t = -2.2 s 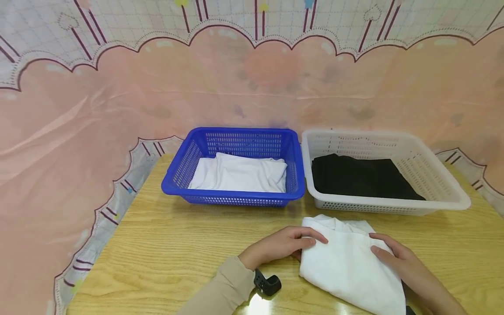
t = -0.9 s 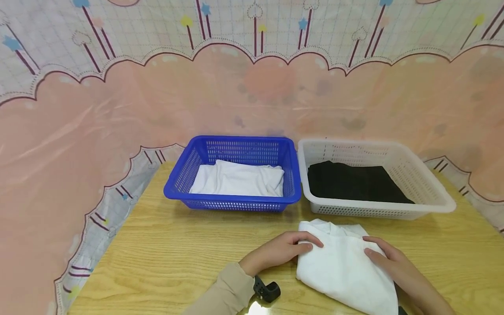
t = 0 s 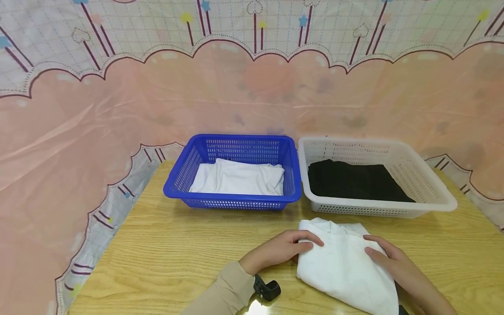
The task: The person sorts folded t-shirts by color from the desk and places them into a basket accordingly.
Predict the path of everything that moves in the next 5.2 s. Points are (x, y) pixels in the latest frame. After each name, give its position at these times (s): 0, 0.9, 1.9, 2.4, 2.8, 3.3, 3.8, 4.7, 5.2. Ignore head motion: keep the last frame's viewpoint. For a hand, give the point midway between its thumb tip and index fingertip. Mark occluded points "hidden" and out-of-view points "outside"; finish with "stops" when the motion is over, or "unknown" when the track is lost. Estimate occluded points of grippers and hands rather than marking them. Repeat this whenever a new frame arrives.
folded white t-shirt: (345, 264) (345, 266) (345, 266) (344, 265) (345, 264) (346, 260) (349, 260) (326, 217) (301, 174)
left hand: (312, 244) (312, 245) (312, 247) (312, 247) (312, 244) (308, 235) (307, 236) (283, 197) (265, 155)
right hand: (358, 241) (357, 243) (357, 243) (357, 244) (358, 243) (363, 238) (364, 234) (348, 195) (326, 163)

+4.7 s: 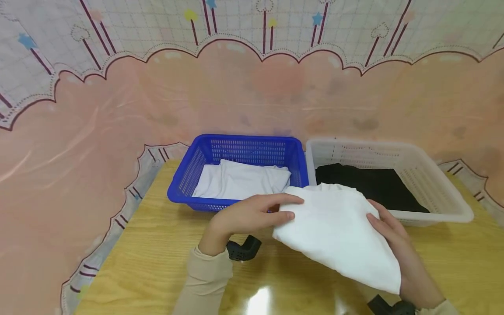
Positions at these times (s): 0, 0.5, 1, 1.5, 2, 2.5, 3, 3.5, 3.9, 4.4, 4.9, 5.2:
folded white t-shirt: (337, 231) (312, 187) (294, 159) (281, 160) (279, 161) (266, 165) (257, 171) (255, 173) (255, 175) stops
left hand: (293, 210) (275, 167) (255, 150) (252, 151) (251, 157) (245, 163) (242, 167) (243, 172) (244, 175) (241, 178) unknown
right hand: (360, 207) (338, 174) (329, 151) (300, 159) (295, 162) (282, 163) (270, 170) (267, 172) (266, 174) (263, 177) stops

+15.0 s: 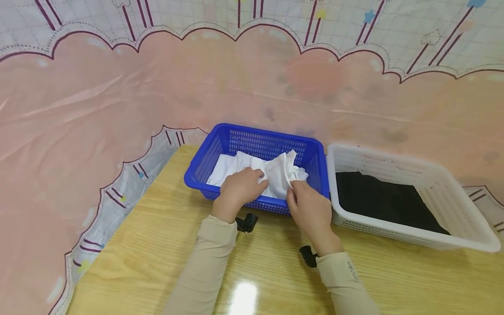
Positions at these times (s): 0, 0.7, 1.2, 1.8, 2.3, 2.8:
right hand: (286, 190) (284, 192) (282, 192) (284, 189) (288, 179) unknown

